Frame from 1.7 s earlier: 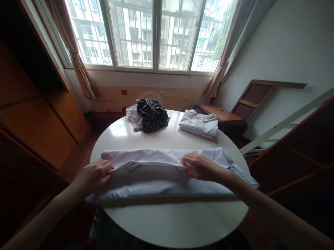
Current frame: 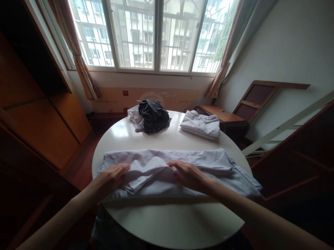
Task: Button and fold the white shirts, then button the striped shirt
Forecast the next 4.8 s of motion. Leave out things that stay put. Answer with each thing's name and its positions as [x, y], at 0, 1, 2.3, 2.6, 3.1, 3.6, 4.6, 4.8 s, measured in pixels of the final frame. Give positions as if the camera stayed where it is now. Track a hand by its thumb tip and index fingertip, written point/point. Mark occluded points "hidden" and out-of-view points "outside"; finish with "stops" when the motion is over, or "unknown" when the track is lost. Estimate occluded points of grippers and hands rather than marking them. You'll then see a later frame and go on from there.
left hand: [123, 176]/[131, 169] [150, 157]/[152, 151] [122, 158]/[119, 150] [122, 158]/[119, 150] [123, 158]/[119, 150] [123, 158]/[119, 150] [111, 163]/[105, 168] [109, 167]/[106, 170]
right hand: [177, 172]/[169, 168] [174, 155]/[168, 149] [212, 159]/[212, 152] [213, 159]/[212, 152] [232, 154]/[229, 148] [226, 154]/[221, 150] [215, 158]/[211, 154] [216, 158]/[211, 154]

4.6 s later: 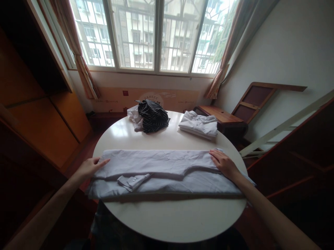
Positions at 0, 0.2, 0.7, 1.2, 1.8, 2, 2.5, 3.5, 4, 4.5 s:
white collared shirt: [167, 174] [168, 174] [169, 173] [171, 170] [174, 165] [175, 165] [175, 163] [179, 164] [189, 163] [188, 164]
left hand: [110, 160]/[104, 166] [109, 165]/[106, 168] [110, 168]/[105, 168] [112, 159]/[110, 159] [106, 167]/[110, 158] [104, 162]/[101, 162] [117, 150]/[123, 147] [142, 142]/[146, 141] [167, 172]/[170, 159] [166, 180]/[167, 159]
right hand: [212, 157]/[208, 153] [212, 157]/[208, 153] [170, 154]/[169, 149] [148, 167]/[147, 157] [147, 158]/[147, 150] [147, 158]/[147, 150] [149, 157]/[149, 148] [162, 145]/[154, 144] unknown

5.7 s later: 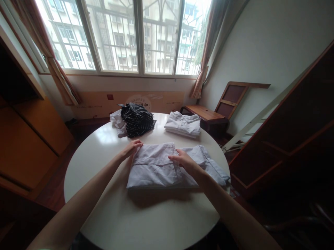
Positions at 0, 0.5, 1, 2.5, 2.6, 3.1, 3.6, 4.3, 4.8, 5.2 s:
white collared shirt: [172, 168] [166, 170] [164, 170] [165, 170] [165, 170] [165, 170] [164, 170] [168, 169] [170, 168] [171, 169]
left hand: [144, 144]/[141, 148] [136, 146]/[134, 151] [133, 150]/[134, 144] [129, 156]/[130, 153] [129, 156]/[130, 152] [129, 158]/[134, 154] [139, 150]/[142, 148] [155, 146]/[154, 149] [155, 148]/[154, 147] [152, 145]/[152, 144]
right hand: [168, 157]/[169, 153] [158, 160]/[159, 157] [153, 161]/[152, 161] [154, 158]/[158, 153] [156, 156]/[159, 151] [158, 162]/[160, 160] [160, 166]/[160, 163] [155, 166]/[159, 163] [150, 167]/[148, 168] [151, 169]/[148, 167]

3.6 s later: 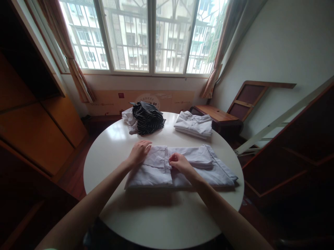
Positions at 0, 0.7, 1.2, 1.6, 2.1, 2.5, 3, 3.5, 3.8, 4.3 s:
white collared shirt: [174, 168] [178, 168] [180, 167] [181, 168] [180, 168] [179, 168] [178, 168] [177, 168] [177, 166] [151, 165]
left hand: [150, 147]/[153, 145] [165, 144]/[164, 147] [165, 146]/[164, 146] [162, 144]/[162, 142] [146, 161]/[146, 153] [148, 161]/[145, 152] [164, 175]/[165, 163] [172, 182]/[173, 166] [173, 183]/[173, 167] [176, 203]/[175, 187]
right hand: [170, 164]/[170, 161] [165, 163]/[170, 161] [161, 164]/[159, 164] [161, 167]/[158, 164] [160, 168]/[157, 166] [157, 168]/[153, 160] [186, 156]/[190, 147] [205, 157]/[207, 159] [204, 145]/[202, 147] [143, 140]/[144, 140]

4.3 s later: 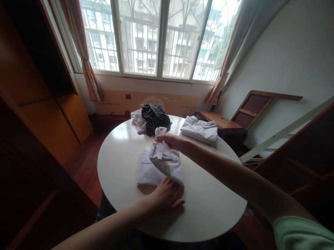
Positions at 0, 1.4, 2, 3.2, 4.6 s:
white collared shirt: [162, 164] [161, 164] [162, 166] [164, 167] [164, 171]
left hand: [184, 201]/[182, 186] [148, 180]/[144, 184] [148, 190]/[147, 192] [151, 144]/[149, 148] [149, 148]/[151, 145]
right hand: [155, 140]/[156, 140] [181, 167]/[181, 171] [183, 173]/[185, 175] [178, 147]/[180, 149] [171, 150]/[176, 154]

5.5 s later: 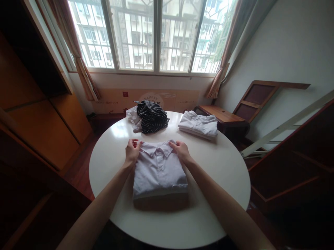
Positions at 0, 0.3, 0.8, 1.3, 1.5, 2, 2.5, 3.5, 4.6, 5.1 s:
left hand: [142, 141]/[138, 141] [137, 141]/[135, 147] [144, 149]/[141, 150] [145, 149]/[143, 150] [143, 148]/[143, 148] [143, 143]/[141, 145] [145, 142]/[142, 144] [146, 143]/[149, 143] [146, 144]/[145, 144] [145, 148]/[144, 148]
right hand: [169, 143]/[175, 149] [175, 140]/[177, 147] [173, 147]/[176, 151] [175, 146]/[176, 149] [175, 146]/[177, 149] [174, 143]/[175, 150] [170, 147]/[175, 150] [173, 142]/[171, 142] [172, 145]/[175, 143] [171, 151]/[176, 154]

